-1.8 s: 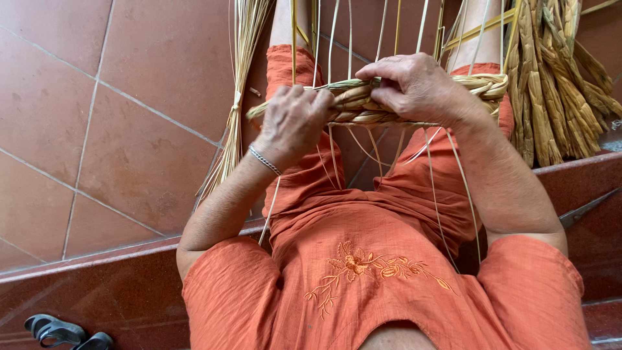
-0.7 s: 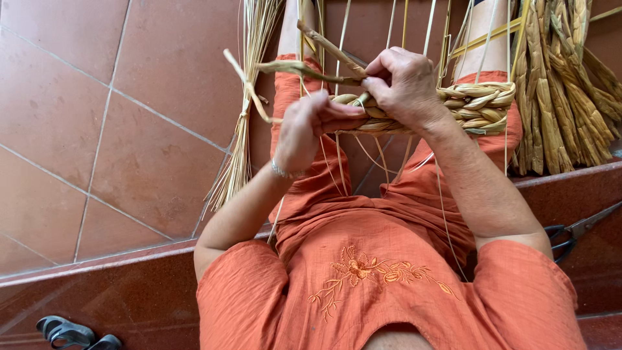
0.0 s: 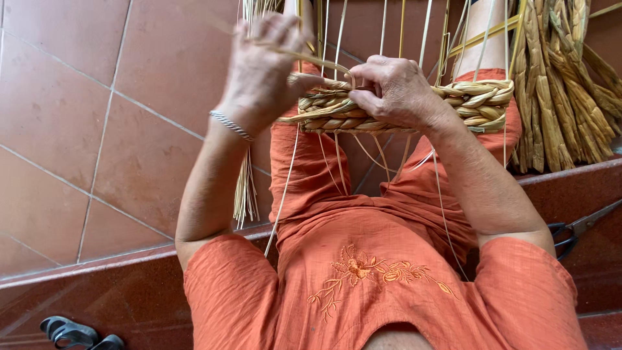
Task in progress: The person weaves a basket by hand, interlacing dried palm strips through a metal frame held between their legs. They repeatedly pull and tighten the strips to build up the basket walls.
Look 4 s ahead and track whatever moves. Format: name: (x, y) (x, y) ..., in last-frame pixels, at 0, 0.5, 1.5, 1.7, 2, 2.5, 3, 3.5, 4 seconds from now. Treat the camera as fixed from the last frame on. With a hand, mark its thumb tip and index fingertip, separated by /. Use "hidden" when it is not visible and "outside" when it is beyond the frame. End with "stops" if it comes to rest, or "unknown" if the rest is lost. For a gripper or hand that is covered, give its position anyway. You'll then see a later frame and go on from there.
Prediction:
left hand: (324, 87)/(314, 34) (318, 98)/(315, 89) (331, 68)/(327, 71) (350, 50)/(344, 48) (303, 60)/(312, 63) (322, 65)/(315, 37) (315, 110)/(304, 100) (299, 76)/(293, 74) (326, 62)/(322, 64)
right hand: (357, 94)/(356, 85) (361, 74)/(376, 53) (359, 83)/(355, 78) (359, 84)/(356, 77) (356, 73)/(354, 68) (344, 78)/(346, 78) (329, 76)/(326, 71) (338, 82)/(338, 74) (340, 93)/(337, 81)

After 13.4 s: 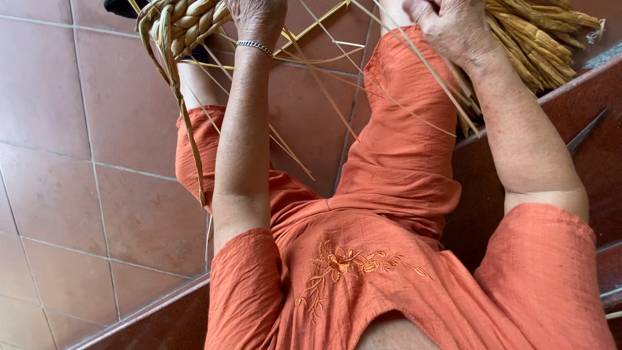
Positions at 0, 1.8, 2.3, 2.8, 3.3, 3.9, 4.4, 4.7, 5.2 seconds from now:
partly woven basket on metal frame: (267, 15) hidden (218, 24) (240, 14) (264, 20) (316, 67) stops

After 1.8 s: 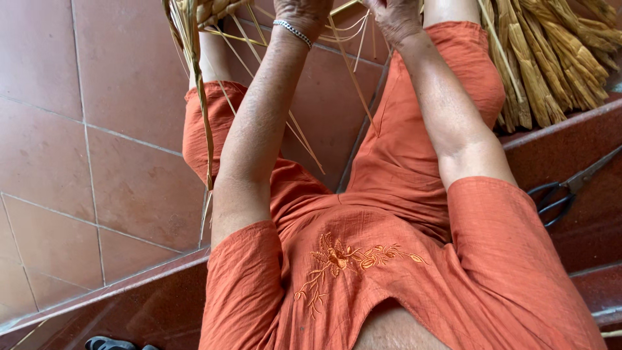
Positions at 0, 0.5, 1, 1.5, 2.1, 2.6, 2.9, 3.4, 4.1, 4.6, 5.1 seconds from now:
partly woven basket on metal frame: hidden outside outside outside (358, 58) (373, 60) (372, 59) (372, 61) (372, 65) (382, 60) (379, 59)

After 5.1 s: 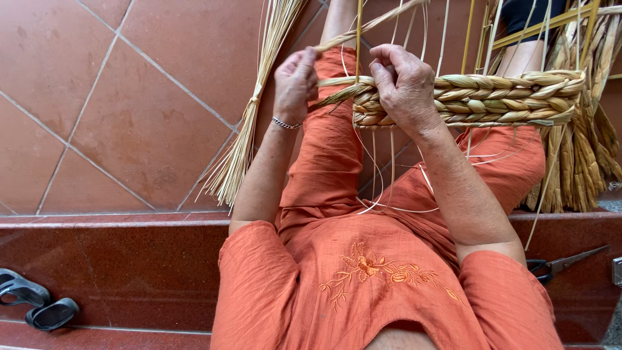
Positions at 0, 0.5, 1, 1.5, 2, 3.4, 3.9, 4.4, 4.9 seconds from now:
partly woven basket on metal frame: (466, 97) (464, 98) (463, 98) (462, 97) (464, 93) (445, 101) (449, 99) (462, 97) (451, 96)
dried palm strip: hidden hidden hidden hidden hidden hidden (571, 153) outside (563, 81)
left hand: (308, 50)/(315, 51) (329, 62)/(325, 47) (350, 84)/(352, 76) (350, 82)/(345, 79) (352, 69)/(348, 62) (360, 83)/(361, 66) (349, 63)/(358, 66) (366, 77)/(369, 67) (342, 50)/(358, 46)
right hand: (376, 62)/(374, 52) (354, 67)/(358, 60) (377, 51)/(372, 55) (378, 51)/(370, 57) (383, 63)/(374, 46) (550, 105)/(548, 104) (554, 132)/(565, 134) outside outside

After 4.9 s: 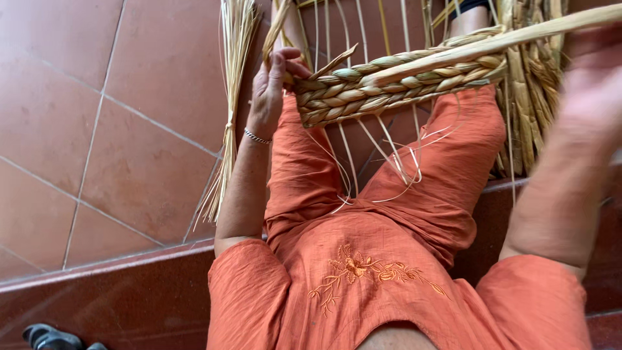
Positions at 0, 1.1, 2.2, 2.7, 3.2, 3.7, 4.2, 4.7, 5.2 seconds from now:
partly woven basket on metal frame: (398, 80) (413, 81) (420, 82) (419, 80) (420, 82) (423, 81) (419, 79) (418, 85) (421, 87)
dried palm strip: (505, 41) (447, 72) (427, 110) (422, 125) (393, 135) (395, 140) (416, 157) outside (488, 12)
left hand: (281, 59)/(298, 51) (303, 93)/(300, 82) (309, 65)/(306, 57) (308, 64)/(302, 54) (342, 74)/(335, 70) (333, 72)/(326, 69) (340, 59)/(339, 54) (338, 84)/(347, 72) (346, 62)/(341, 55)
right hand: (578, 23)/(572, 21) (343, 63)/(354, 59) (331, 53)/(342, 59) (336, 51)/(337, 50) (342, 52)/(328, 38) (354, 72)/(373, 70) (353, 119)/(377, 104) (365, 30)/(376, 35) (367, 64)/(383, 46)

